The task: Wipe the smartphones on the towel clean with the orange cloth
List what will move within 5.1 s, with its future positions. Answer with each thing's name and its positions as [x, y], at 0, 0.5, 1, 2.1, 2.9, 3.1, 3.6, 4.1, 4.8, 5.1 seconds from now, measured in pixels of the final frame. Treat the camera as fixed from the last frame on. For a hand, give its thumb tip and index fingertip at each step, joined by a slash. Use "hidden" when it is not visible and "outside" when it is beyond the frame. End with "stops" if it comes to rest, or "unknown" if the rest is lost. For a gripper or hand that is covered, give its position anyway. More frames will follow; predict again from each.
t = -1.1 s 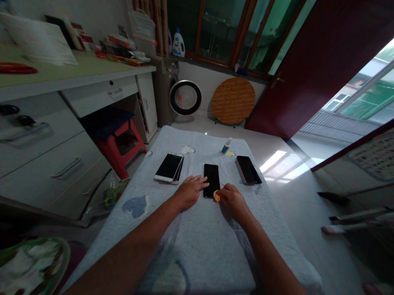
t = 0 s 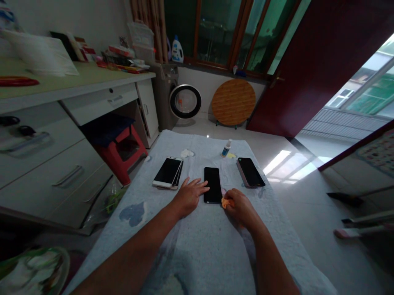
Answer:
orange cloth: [226, 203] [227, 204] [227, 205] [222, 197] [215, 197] [215, 200] [212, 173] [202, 176] [210, 168] [214, 169]
left hand: [196, 196]/[211, 189] [212, 202]/[209, 187] [213, 207]/[211, 187] [211, 207]/[204, 184] [213, 207]/[207, 188] stops
right hand: [228, 203]/[224, 202] [222, 194]/[222, 196] [223, 189]/[223, 190] [219, 189]/[219, 187] [216, 197]/[212, 199] [217, 203]/[211, 201] [212, 172]/[211, 175] [203, 174]/[200, 177] [210, 166]/[211, 169] [213, 167]/[213, 169]

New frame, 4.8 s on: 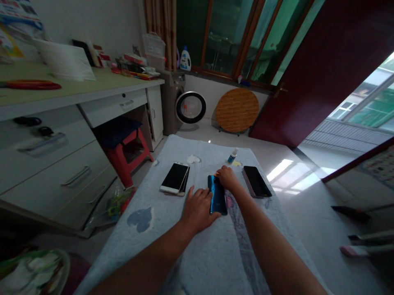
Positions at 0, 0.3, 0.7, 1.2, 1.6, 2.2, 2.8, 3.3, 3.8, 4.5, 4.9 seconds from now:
orange cloth: [216, 175] [220, 176] [207, 175] [224, 181] [228, 210] [225, 193] [215, 178] [208, 176] [207, 191] [209, 189] [210, 205]
left hand: [221, 214]/[215, 196] [221, 215]/[216, 196] [221, 215]/[215, 196] [221, 214]/[215, 197] [221, 213]/[215, 196] [220, 215]/[215, 196] [219, 214]/[215, 195] [219, 213]/[215, 196] [220, 213]/[214, 200] [218, 211]/[209, 193] [210, 208]/[211, 192]
right hand: [216, 173]/[217, 177] [219, 174]/[219, 176] [207, 174]/[208, 176] [224, 179]/[225, 183] [227, 200]/[227, 205] [226, 190]/[225, 194] [215, 179]/[211, 181] [210, 176]/[207, 178] [208, 193]/[207, 197] [208, 190]/[206, 193] [211, 210]/[210, 213]

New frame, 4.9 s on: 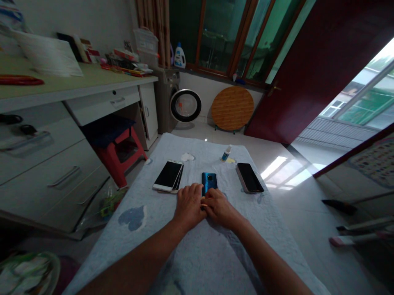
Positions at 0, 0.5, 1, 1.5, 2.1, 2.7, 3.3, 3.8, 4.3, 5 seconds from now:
orange cloth: [203, 202] [205, 195] [211, 173] [205, 185] [214, 177] [209, 176] [204, 175] [201, 175] [212, 174] [214, 174]
left hand: [203, 205]/[204, 189] [211, 208]/[207, 191] [213, 209]/[208, 193] [212, 209]/[208, 192] [212, 209]/[208, 194] [212, 210]/[211, 195] stops
right hand: [204, 206]/[203, 209] [205, 194]/[202, 194] [213, 173]/[209, 173] [206, 187]/[203, 190] [214, 177]/[212, 178] [210, 177]/[208, 179] [205, 176]/[203, 178] [202, 177]/[200, 177] [212, 173]/[210, 176] [214, 174]/[212, 176]

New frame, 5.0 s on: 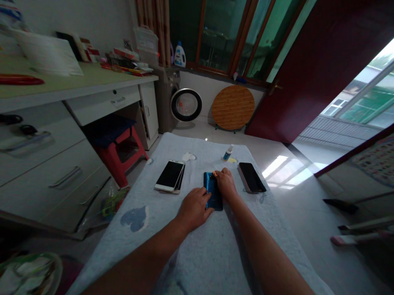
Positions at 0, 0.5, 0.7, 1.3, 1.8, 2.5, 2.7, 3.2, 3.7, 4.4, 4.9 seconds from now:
orange cloth: [215, 174] [213, 193] [214, 205] [214, 175] [222, 204] [207, 210] [206, 211] [211, 211] [215, 201] [211, 206] [207, 175]
left hand: [213, 209]/[212, 197] [212, 208]/[212, 190] [212, 208]/[212, 191] [213, 210]/[212, 192] [214, 210]/[212, 192] [203, 200]/[212, 192] [202, 200]/[212, 192] [203, 200]/[212, 192] [209, 211]/[212, 192] [211, 210]/[210, 184] [209, 210]/[207, 177]
right hand: [216, 173]/[214, 176] [213, 196]/[210, 198] [214, 209]/[212, 211] [215, 175]/[214, 179] [223, 206]/[219, 204] [208, 208]/[208, 212] [208, 209]/[207, 212] [212, 208]/[211, 212] [215, 201]/[213, 203] [212, 207]/[209, 208] [207, 176]/[205, 179]

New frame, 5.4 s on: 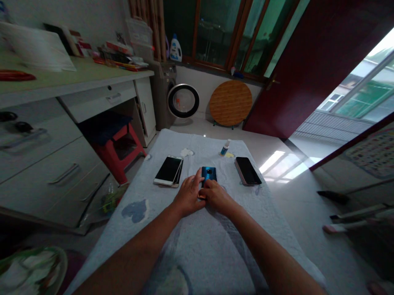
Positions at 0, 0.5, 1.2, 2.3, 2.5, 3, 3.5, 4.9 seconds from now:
orange cloth: [202, 195] [216, 193] [229, 182] [202, 171] [207, 179] [213, 169] [217, 173] [234, 185]
left hand: [204, 200]/[202, 169] [207, 202]/[206, 173] [207, 202]/[208, 181] [207, 202]/[210, 187] [208, 202]/[211, 187] [208, 202]/[208, 191] [208, 202]/[209, 189] [209, 203]/[206, 181]
right hand: [201, 197]/[200, 199] [219, 193]/[212, 194] [230, 186]/[225, 182] [204, 175]/[200, 175] [208, 185]/[202, 184] [215, 172]/[209, 169] [218, 177]/[215, 177] [236, 185]/[235, 187]

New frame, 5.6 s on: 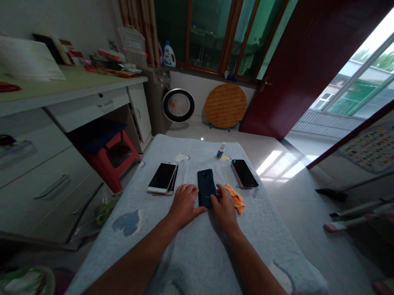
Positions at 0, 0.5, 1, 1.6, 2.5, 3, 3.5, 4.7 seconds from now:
blue-backed smartphone: [207, 188] [211, 186] [203, 185] [207, 187] [232, 175] [245, 171] stops
left hand: [206, 209]/[201, 193] [206, 202]/[207, 190] [200, 190]/[202, 187] [198, 193]/[199, 185] [194, 193]/[198, 186] [194, 194]/[198, 186] [195, 194]/[199, 186] [170, 179]/[158, 166]
right hand: [214, 196]/[215, 185] [219, 192]/[220, 181] [205, 197]/[200, 189] [203, 200]/[201, 189] [231, 184]/[239, 170] [244, 177]/[250, 169] [244, 177]/[251, 169] [223, 197]/[220, 190]

